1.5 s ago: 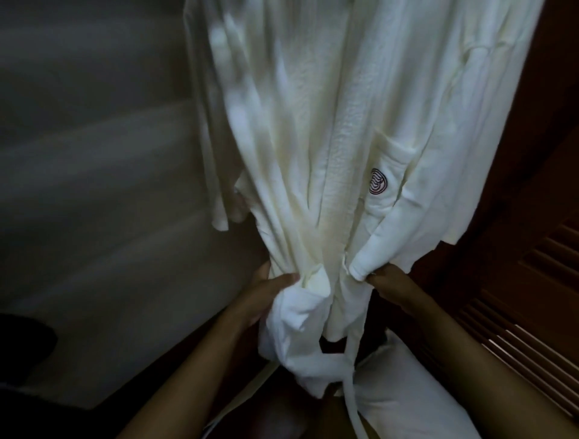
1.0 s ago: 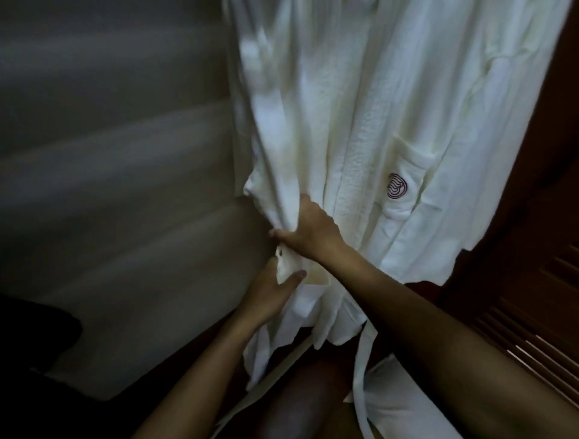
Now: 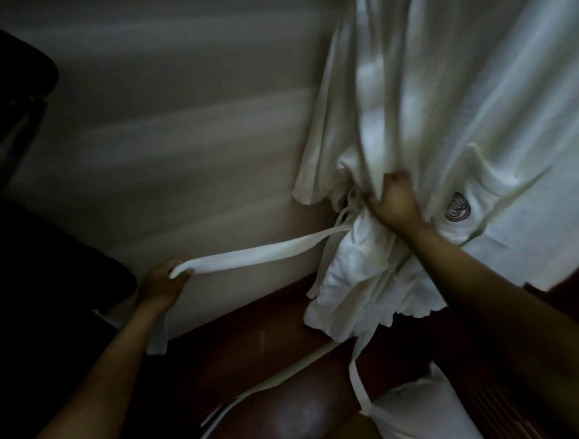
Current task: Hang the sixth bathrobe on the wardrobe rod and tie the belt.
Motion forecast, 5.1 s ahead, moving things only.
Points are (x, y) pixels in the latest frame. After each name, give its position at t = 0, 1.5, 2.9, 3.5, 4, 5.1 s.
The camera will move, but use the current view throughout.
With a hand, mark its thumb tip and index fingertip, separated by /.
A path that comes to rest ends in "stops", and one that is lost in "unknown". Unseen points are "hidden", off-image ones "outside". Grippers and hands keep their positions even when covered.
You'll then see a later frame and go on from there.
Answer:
white bathrobe on cream hanger: (416, 163) (411, 172) (404, 187) (406, 178) (405, 186) (422, 186)
white bathrobe belt: (267, 252) (330, 267) (270, 278) (332, 289) (357, 265) (375, 287)
left hand: (189, 273)/(183, 267) (349, 263)/(340, 255) (288, 264)/(284, 267) (362, 309)/(360, 292) (384, 308)/(376, 293) (413, 320)/(395, 301)
right hand: (367, 191)/(388, 190) (428, 276)/(448, 273) (446, 320)/(437, 322) (426, 334)/(422, 318) (456, 351)/(455, 359) (489, 396)/(492, 390)

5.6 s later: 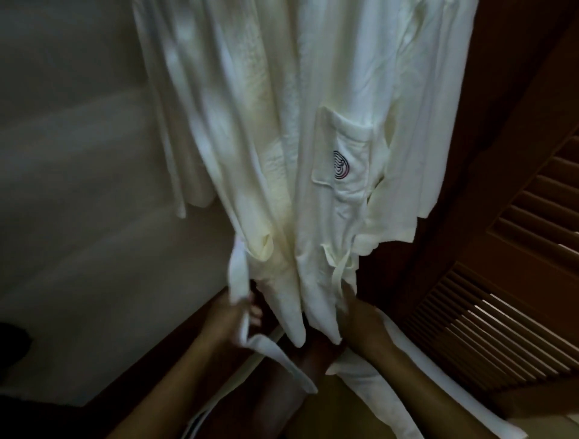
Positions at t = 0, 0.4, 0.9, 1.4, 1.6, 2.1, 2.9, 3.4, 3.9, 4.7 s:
white bathrobe on cream hanger: (285, 154) (282, 158) (277, 156) (279, 158) (277, 157) (276, 161) (274, 159) (272, 159) (278, 159) (280, 158)
white bathrobe belt: (240, 276) (245, 278) (262, 296) (246, 290) (271, 284) (269, 298) (280, 281) (277, 274) (280, 274) (264, 284)
right hand: (343, 307)/(339, 288) (295, 293)/(302, 304) (280, 288)/(284, 289) (287, 293)/(298, 303) (285, 293)/(288, 300) (283, 307)/(289, 293) (290, 290)/(290, 291) (278, 270)/(276, 276) (293, 273)/(293, 282) (287, 300)/(288, 311)

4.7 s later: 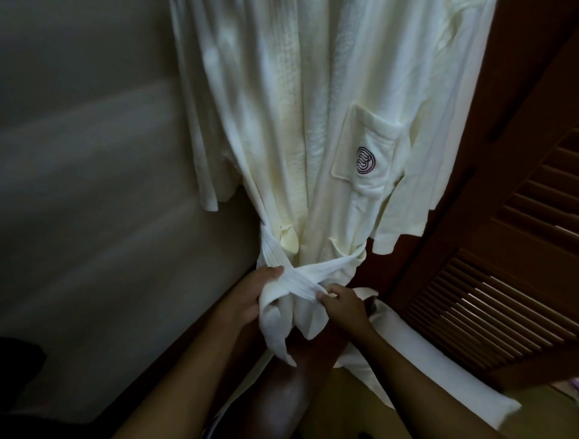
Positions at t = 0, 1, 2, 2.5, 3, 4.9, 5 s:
white bathrobe belt: (297, 279) (308, 266) (309, 270) (313, 272) (310, 260) (288, 258) (285, 256)
left hand: (288, 269)/(292, 274) (300, 278)/(302, 263) (281, 268)/(279, 266) (291, 273)/(290, 261) (284, 290)/(283, 292) (280, 298)/(284, 294) (269, 274)/(267, 270)
right hand: (319, 293)/(322, 304) (319, 269)/(349, 235) (341, 303)/(333, 296) (308, 283)/(318, 271) (346, 248)/(343, 262) unknown

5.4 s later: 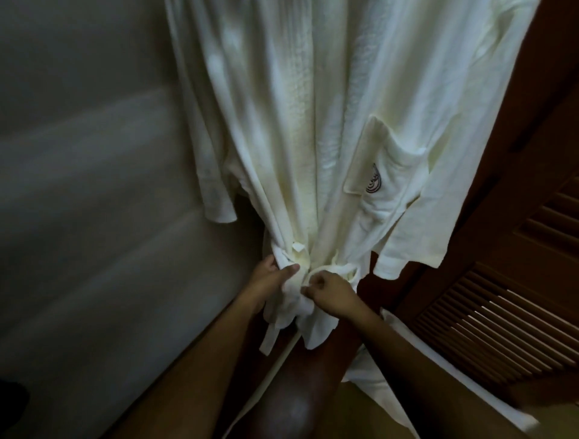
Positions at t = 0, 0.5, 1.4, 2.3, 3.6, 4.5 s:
white bathrobe belt: (300, 276) (302, 272) (314, 278) (313, 255) (313, 261) (290, 246)
left hand: (299, 266)/(291, 257) (293, 283)/(291, 261) (272, 282)/(267, 287) (249, 229)/(244, 225) (312, 253)/(304, 256) (288, 297)/(284, 297)
right hand: (305, 289)/(311, 293) (309, 285)/(313, 260) (358, 284)/(353, 287) (394, 250)/(396, 253) (338, 310)/(333, 311) (300, 253)/(303, 242)

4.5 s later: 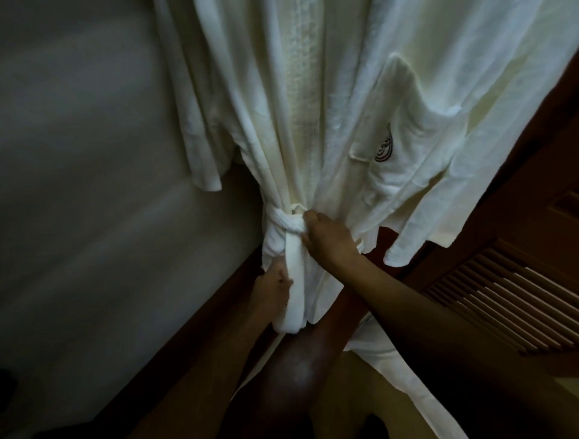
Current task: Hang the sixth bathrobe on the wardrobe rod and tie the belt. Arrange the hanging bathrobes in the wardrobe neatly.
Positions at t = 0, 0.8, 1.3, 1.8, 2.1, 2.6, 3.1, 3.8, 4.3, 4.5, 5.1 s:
white bathrobe on cream hanger: (321, 136) (337, 107) (346, 82) (355, 83) (334, 85) (358, 84) (353, 73) (353, 67) (371, 61) (390, 54) (427, 46)
white bathrobe belt: (294, 226) (322, 246) (322, 246) (322, 246) (322, 246) (322, 246) hidden hidden hidden hidden hidden
left hand: (290, 278)/(286, 278) (238, 154)/(227, 148) outside (426, 34)/(410, 29) (267, 90)/(259, 93) outside outside outside unknown
right hand: (304, 230)/(308, 218) (413, 196)/(411, 201) outside outside outside unknown

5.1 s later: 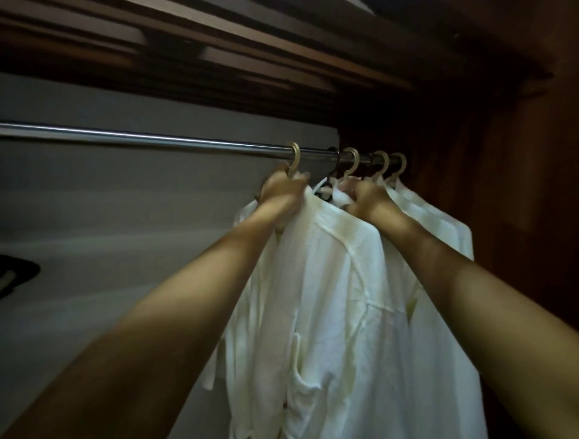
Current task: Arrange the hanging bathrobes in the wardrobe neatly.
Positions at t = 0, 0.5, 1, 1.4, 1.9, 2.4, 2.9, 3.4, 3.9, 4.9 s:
white bathrobe on cream hanger: (303, 344) (272, 348) (136, 387) outside outside outside outside outside outside outside
white bathrobe on dark hanger: (403, 335) (371, 329) (318, 346) (266, 356) (121, 404) (87, 411) (107, 423) outside outside outside
left hand: (307, 171)/(297, 176) (243, 170)/(246, 176) (106, 167)/(106, 167) outside outside (8, 221)/(30, 184) outside outside outside (254, 245)/(261, 231)
right hand: (340, 207)/(339, 190) (318, 190)/(319, 176) (318, 190)/(324, 195) (255, 196)/(261, 193) (142, 200)/(152, 206) (107, 198)/(118, 204) (101, 243)/(122, 219) (77, 264)/(109, 229) (60, 288)/(86, 261) (334, 238)/(330, 230)

